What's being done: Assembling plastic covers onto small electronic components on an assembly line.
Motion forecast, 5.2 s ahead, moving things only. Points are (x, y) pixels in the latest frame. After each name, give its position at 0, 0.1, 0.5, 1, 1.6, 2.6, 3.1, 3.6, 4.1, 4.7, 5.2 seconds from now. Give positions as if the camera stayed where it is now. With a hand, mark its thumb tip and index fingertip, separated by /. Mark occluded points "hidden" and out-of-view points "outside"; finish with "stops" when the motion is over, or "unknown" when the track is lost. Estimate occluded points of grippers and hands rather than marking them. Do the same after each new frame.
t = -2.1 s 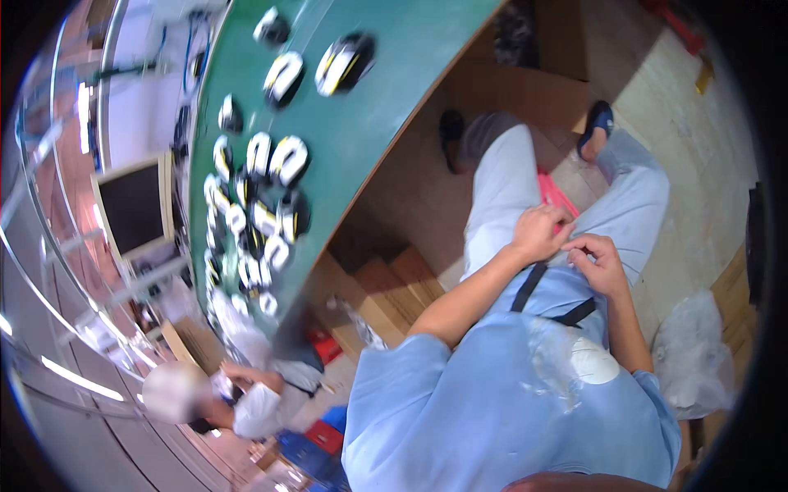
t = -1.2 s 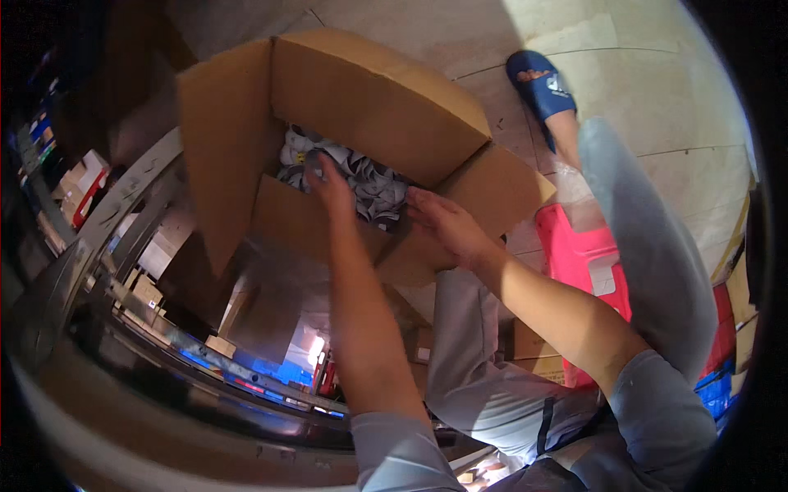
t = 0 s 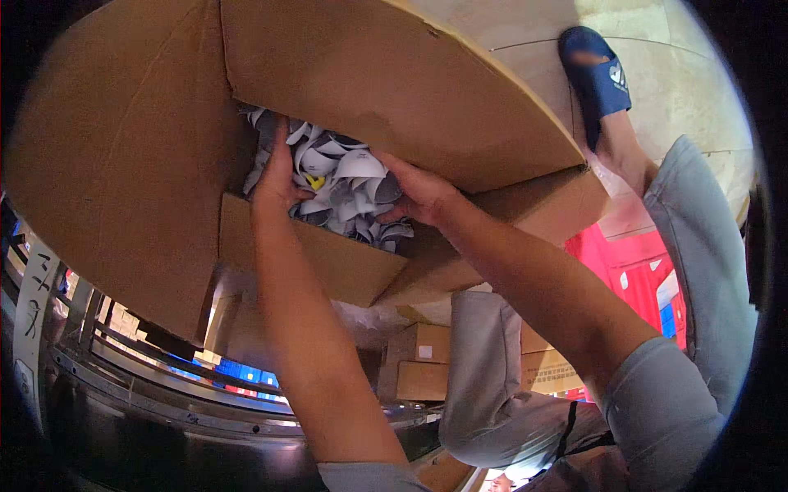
bunch of white plastic covers: (345, 182) (356, 182) (380, 210) (375, 251) (357, 313) hidden outside outside outside outside outside
white plastic cover: hidden hidden hidden hidden hidden hidden hidden hidden hidden outside (288, 467)
left hand: (281, 113)/(299, 132) (301, 112)/(312, 130) (339, 161)/(342, 165) (344, 235)/(323, 219) (318, 304)/(280, 262) unknown
right hand: (370, 145)/(360, 159) (380, 142)/(364, 160) (382, 161)/(369, 177) (358, 227)/(357, 206) (345, 294)/(328, 238) unknown

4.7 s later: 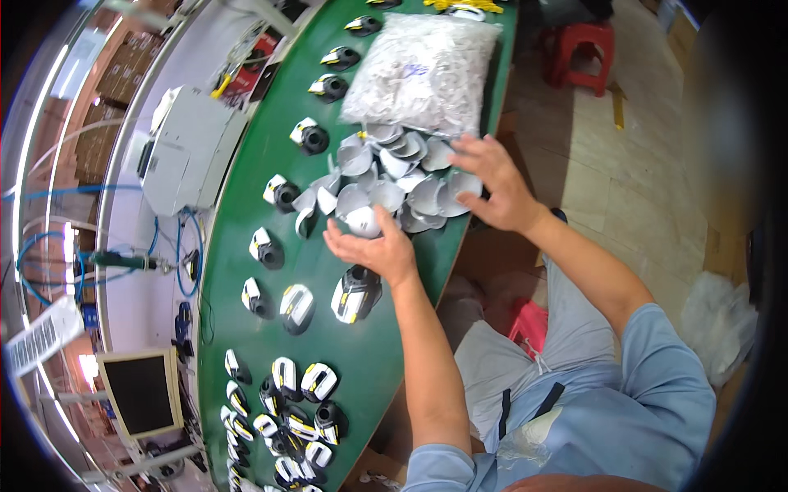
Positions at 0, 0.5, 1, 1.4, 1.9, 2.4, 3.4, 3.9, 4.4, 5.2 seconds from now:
bunch of white plastic covers: (367, 187) (366, 193) (366, 193) (375, 187) (376, 197) (359, 190) (386, 188) stops
white plastic cover: (305, 219) (308, 209) (301, 196) (324, 186) hidden hidden hidden hidden hidden hidden
left hand: (377, 206)/(326, 221) (317, 214)/(301, 198) (309, 206)/(307, 209) (395, 185)/(365, 163) (338, 187)/(335, 170) (311, 154)/(324, 139) (387, 448)/(377, 421) (461, 461)/(455, 449) (416, 387)/(425, 382) (413, 438)/(401, 434)
right hand: (454, 192)/(448, 156) (426, 213)/(418, 170) (423, 209)/(421, 162) (419, 196)/(417, 152) (404, 206)/(412, 161) (376, 207)/(382, 157) (458, 301)/(453, 294) (548, 306)/(556, 305) (472, 323)/(480, 321) (504, 297)/(498, 292)

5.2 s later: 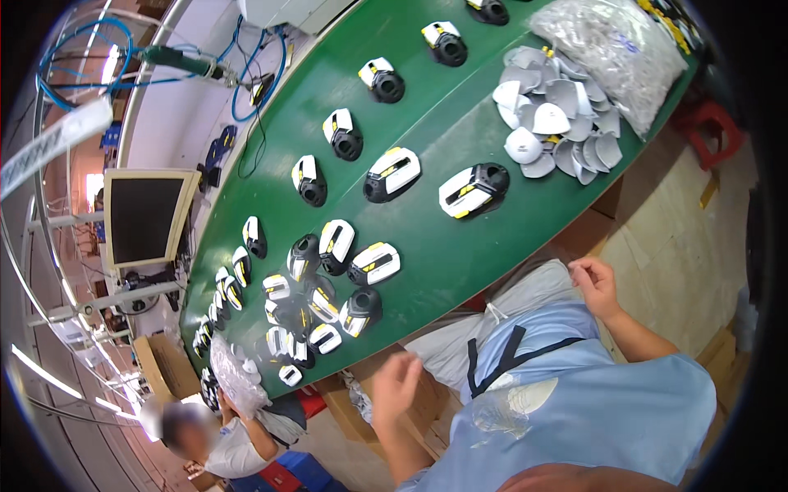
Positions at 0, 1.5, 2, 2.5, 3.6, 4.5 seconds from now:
black, white and yellow mouse shell: (474, 189) (445, 245) (443, 245) (444, 241) (462, 252) (459, 251)
white plastic cover: (522, 145) (468, 239) (464, 235) stops
left hand: (424, 360)/(412, 350) (448, 257)/(432, 221) (454, 257)/(435, 224) (451, 257)/(433, 224) (477, 256)/(453, 223) (477, 251)/(452, 222)
right hand: (570, 270)/(567, 263) (466, 228)/(454, 231) (474, 252)/(457, 219) (474, 250)/(454, 221) (492, 250)/(473, 226) (486, 199)/(436, 216)

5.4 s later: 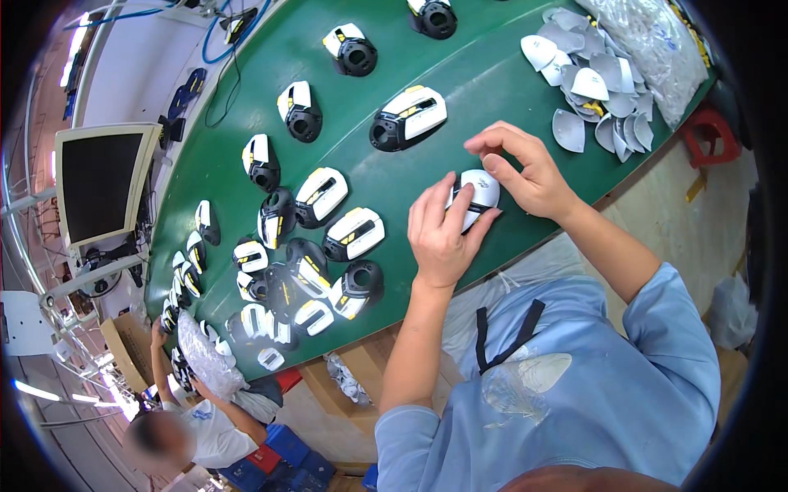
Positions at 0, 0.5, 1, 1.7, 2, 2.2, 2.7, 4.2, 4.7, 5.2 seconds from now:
black, white and yellow mouse shell: (465, 205) (335, 144) (302, 121) stops
white plastic cover: (480, 187) (344, 113) hidden hidden hidden hidden hidden hidden hidden hidden
black, white and yellow mouse shell: (260, 161) (260, 161) (257, 139) (433, 206) (449, 202) (437, 201) (447, 214) stops
left hand: (491, 209)/(466, 184) (355, 121)/(323, 121) (275, 131)/(245, 132) (422, 201)/(388, 187) (462, 244)/(451, 176) (468, 223)/(421, 173) (292, 309)/(282, 155) (122, 416)/(158, 487) outside outside/(686, 447)
right hand: (482, 160)/(466, 146) (486, 162)/(474, 156) (493, 205)/(490, 195) (640, 22)/(641, 18) (618, 20)/(624, 20) (617, 28)/(617, 19) (617, 22)/(620, 18) (648, 15)/(645, 8) (596, 80)/(593, 72) (593, 111)/(591, 94)

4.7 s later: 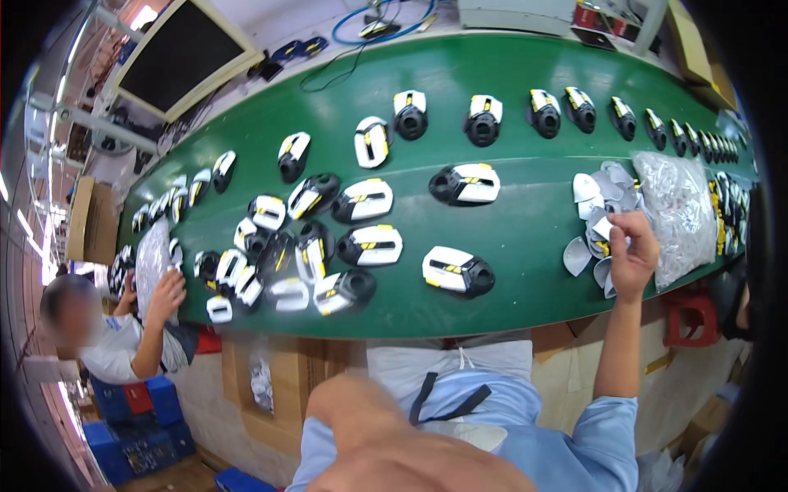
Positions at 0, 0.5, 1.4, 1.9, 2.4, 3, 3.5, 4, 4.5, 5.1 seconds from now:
black, white and yellow mouse shell: (458, 271) (458, 271) (451, 281) (453, 285) (447, 287) (446, 289) (452, 292) stops
white plastic cover: (576, 256) (576, 256) (576, 256) (576, 256) (576, 256) (462, 280) (476, 287) stops
left hand: outside outside (456, 301)/(452, 260) (457, 302)/(456, 273) (450, 303)/(444, 269) (458, 302)/(447, 256) (458, 307)/(447, 256) (462, 309)/(452, 257) stops
right hand: (611, 222)/(611, 215) (595, 246)/(600, 232) (464, 299)/(464, 292) (479, 309)/(468, 286) (532, 283)/(539, 253) (480, 287)/(482, 268) (480, 305)/(471, 271) (484, 304)/(476, 266) (487, 305)/(477, 269) (485, 312)/(477, 270)

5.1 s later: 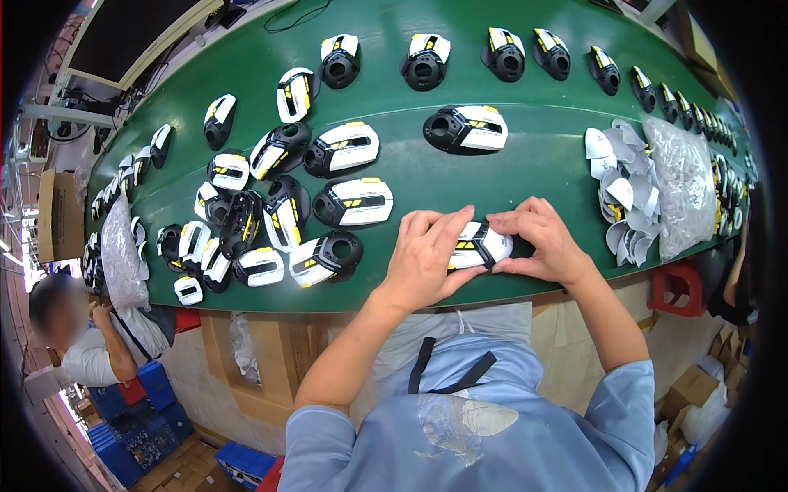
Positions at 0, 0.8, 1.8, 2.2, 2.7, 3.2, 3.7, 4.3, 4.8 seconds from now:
black, white and yellow mouse shell: (472, 246) (476, 246) (472, 246) (448, 179) (337, 60) stops
white plastic cover: (497, 242) (494, 242) (491, 230) (470, 167) hidden hidden hidden hidden hidden
black, white and yellow mouse shell: (426, 60) (426, 60) (426, 60) (426, 60) (381, 65) (419, 175) (494, 225) (449, 239) (488, 234)
left hand: (475, 268)/(471, 207) (491, 265)/(482, 206) (490, 260)/(488, 221) (463, 186)/(447, 144) (390, 92)/(367, 86) (416, 218)/(399, 212) (472, 265)/(502, 224) (470, 261)/(446, 211) (490, 267)/(489, 269)
right hand: (499, 271)/(494, 225) (504, 262)/(496, 228) (518, 223)/(508, 245) (567, 227)/(547, 262) (575, 248)/(566, 267) (660, 173)/(665, 172) (655, 164)/(660, 167) (675, 167)/(674, 163) (498, 276)/(500, 264)

